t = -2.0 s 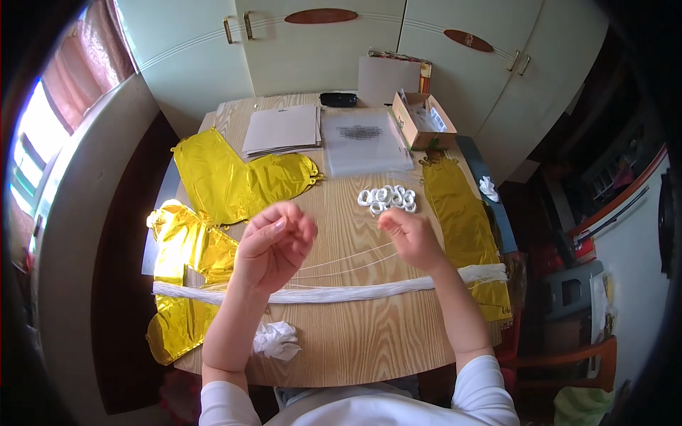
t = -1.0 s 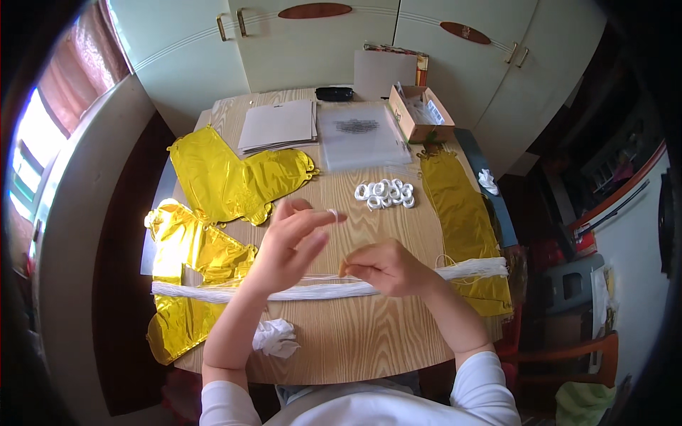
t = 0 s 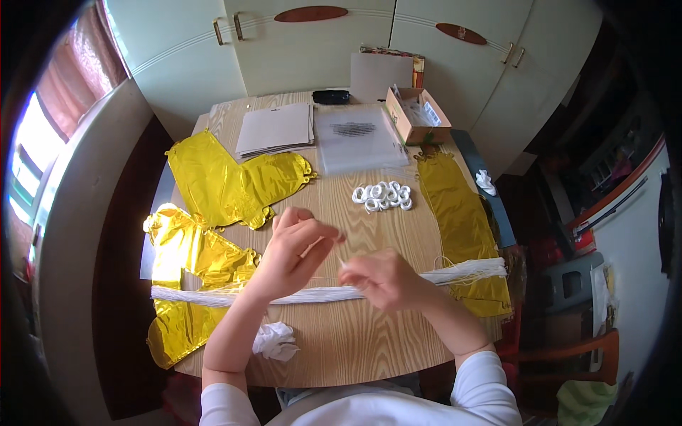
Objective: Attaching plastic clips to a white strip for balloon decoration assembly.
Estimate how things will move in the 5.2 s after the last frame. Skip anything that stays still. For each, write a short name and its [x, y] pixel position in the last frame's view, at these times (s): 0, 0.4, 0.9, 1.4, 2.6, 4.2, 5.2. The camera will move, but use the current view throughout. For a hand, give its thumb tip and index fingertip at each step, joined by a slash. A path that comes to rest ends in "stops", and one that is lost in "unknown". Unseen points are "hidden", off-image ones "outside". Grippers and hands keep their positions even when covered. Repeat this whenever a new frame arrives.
white string wound into a coil: [338, 237] [328, 274] [339, 239] [349, 272] [345, 258] [347, 246] [397, 188]
left hand: [328, 241]/[329, 240] [318, 275]/[333, 272] [329, 245]/[338, 249] [335, 270]/[346, 270] [337, 264]/[348, 265] [344, 255]/[353, 256] [354, 222]/[357, 211]
right hand: [344, 279]/[346, 279] [352, 259]/[355, 259] [349, 272]/[348, 268] [353, 252]/[354, 249] [345, 256]/[347, 253] [361, 259]/[349, 253] [399, 186]/[396, 186]

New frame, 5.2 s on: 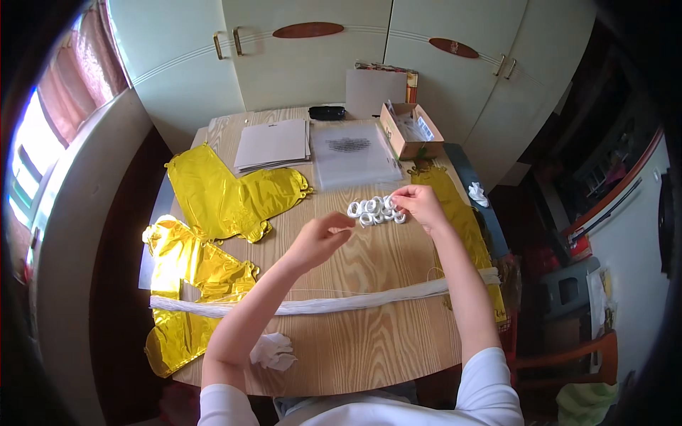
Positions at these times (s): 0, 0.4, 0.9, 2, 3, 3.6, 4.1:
white string wound into a coil: [390, 202] [376, 201] [375, 202] hidden hidden hidden hidden
white string wound into a coil: hidden hidden hidden [339, 258] [311, 270] [315, 247] [327, 258]
left hand: [349, 235]/[352, 225] [370, 229]/[373, 203] [379, 234]/[379, 210] [332, 251]/[333, 247] [310, 218]/[319, 214] [305, 253]/[315, 257] [315, 255]/[331, 260]
right hand: [392, 200]/[390, 201] [380, 202]/[381, 200] [385, 204]/[381, 199] [347, 276]/[349, 273] [331, 258]/[328, 262] [337, 255]/[337, 256] [346, 249]/[348, 250]

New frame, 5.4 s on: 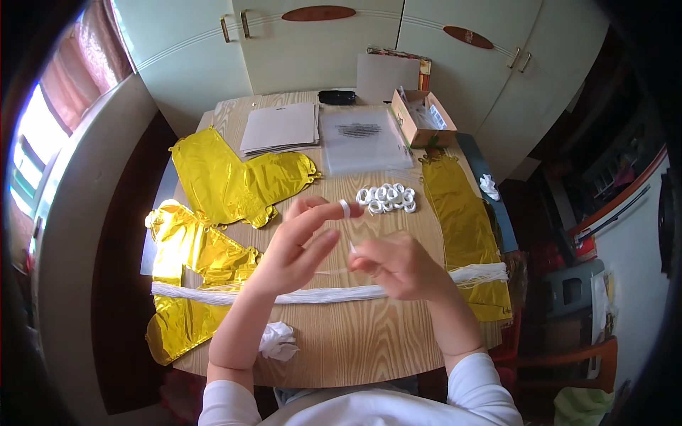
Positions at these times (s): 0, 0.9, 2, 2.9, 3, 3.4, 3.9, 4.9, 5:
white string wound into a coil: [345, 209] [348, 243] [351, 232] [355, 217] [360, 226] [355, 226] [352, 236] [397, 190] [397, 190]
left hand: [339, 234]/[350, 232] [337, 241]/[344, 238] [340, 243]/[361, 236] [351, 235]/[362, 216] [356, 241]/[366, 229] [355, 238]/[363, 237] [349, 243]/[353, 240] [389, 225]/[389, 192] [392, 228]/[391, 193]
right hand: [355, 261]/[356, 259] [358, 252]/[359, 247] [361, 226]/[366, 223] [369, 226]/[370, 218] [369, 225]/[371, 219] [378, 215]/[375, 205] [361, 239]/[353, 227] [403, 191]/[405, 189] [402, 192]/[404, 190]

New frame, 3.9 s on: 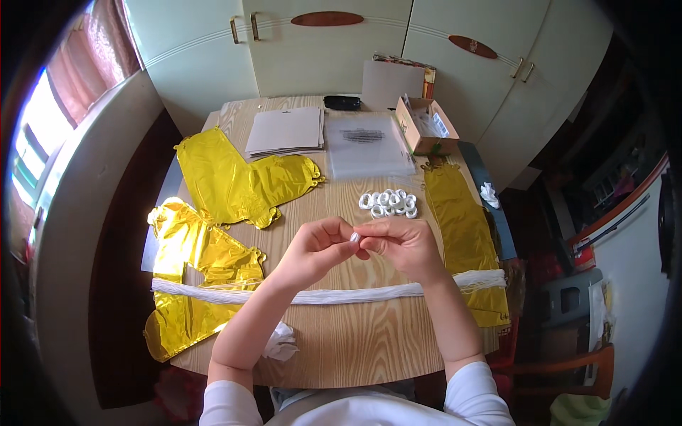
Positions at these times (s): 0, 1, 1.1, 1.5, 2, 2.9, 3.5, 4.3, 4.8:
white string wound into a coil: [355, 237] [399, 195] [398, 195] [397, 195] hidden hidden hidden hidden hidden
left hand: [352, 244]/[356, 241] [391, 229]/[391, 197] [393, 233]/[393, 199] unknown
right hand: [364, 241]/[357, 228] [405, 197]/[406, 195] [404, 198]/[405, 196] [403, 196]/[403, 194] [408, 189]/[406, 180] [276, 285]/[284, 283] [284, 292]/[290, 287] [290, 289]/[289, 287] [290, 279]/[290, 279]

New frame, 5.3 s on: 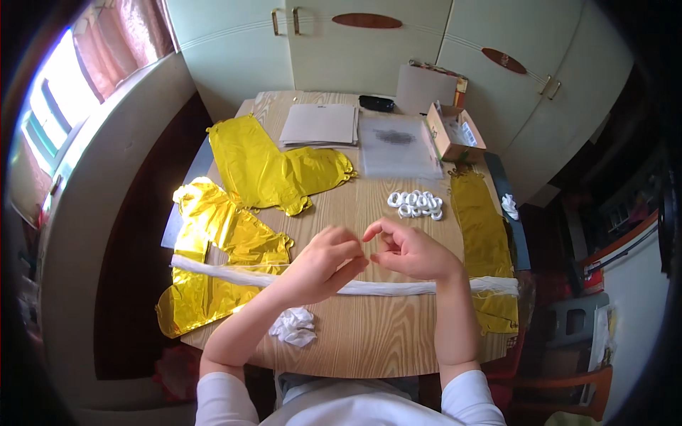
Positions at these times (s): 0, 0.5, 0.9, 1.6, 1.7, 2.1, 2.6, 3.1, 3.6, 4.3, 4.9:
white string wound into a coil: [368, 256] [344, 262] [360, 239] [344, 229] [355, 212] [351, 241] [357, 236] [358, 216] [349, 229] [362, 212] [365, 233]
left hand: [363, 269]/[360, 264] [309, 203]/[327, 202] [350, 240]/[360, 242] [341, 232]/[347, 240] [354, 225]/[356, 228] [344, 241]/[352, 243] [348, 232]/[353, 233] [352, 222]/[362, 225] [346, 236]/[352, 237] [352, 226]/[358, 228] [354, 233]/[367, 238]
right hand: [373, 259]/[368, 242] [372, 227]/[373, 250] [387, 218]/[381, 223] [354, 240]/[354, 241] [353, 251]/[353, 253] [361, 238]/[367, 237] [361, 246]/[364, 244] [352, 256]/[354, 255] [359, 240]/[359, 237] [363, 246]/[366, 244] [375, 225]/[376, 222]

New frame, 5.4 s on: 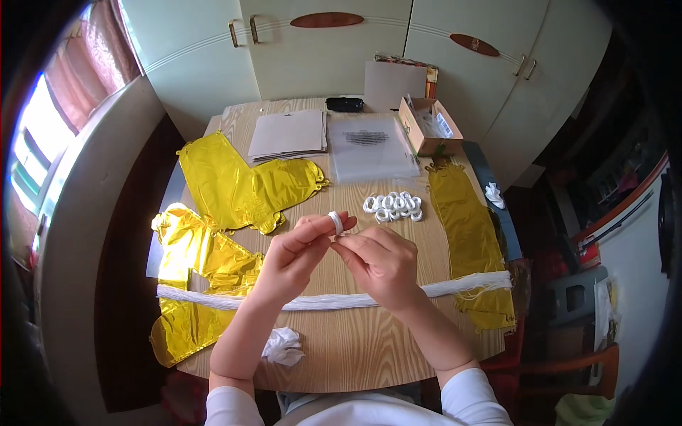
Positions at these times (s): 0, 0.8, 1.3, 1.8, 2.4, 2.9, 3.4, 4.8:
white string wound into a coil: [336, 223] [339, 243] [338, 252] [335, 263] [401, 225] [402, 221] hidden [388, 226]
left hand: [326, 240]/[342, 218] [340, 249]/[351, 247] [326, 261]/[335, 259] [327, 258]/[323, 255] [325, 228]/[328, 227] [324, 231]/[328, 230] [317, 235]/[321, 232] [322, 251]/[322, 243]
right hand: [339, 246]/[345, 240] [355, 248]/[344, 239] [336, 262]/[328, 249] [340, 260]/[333, 252] [407, 217]/[408, 218] [411, 214]/[414, 212] [383, 237]/[384, 234] [319, 295]/[321, 292]

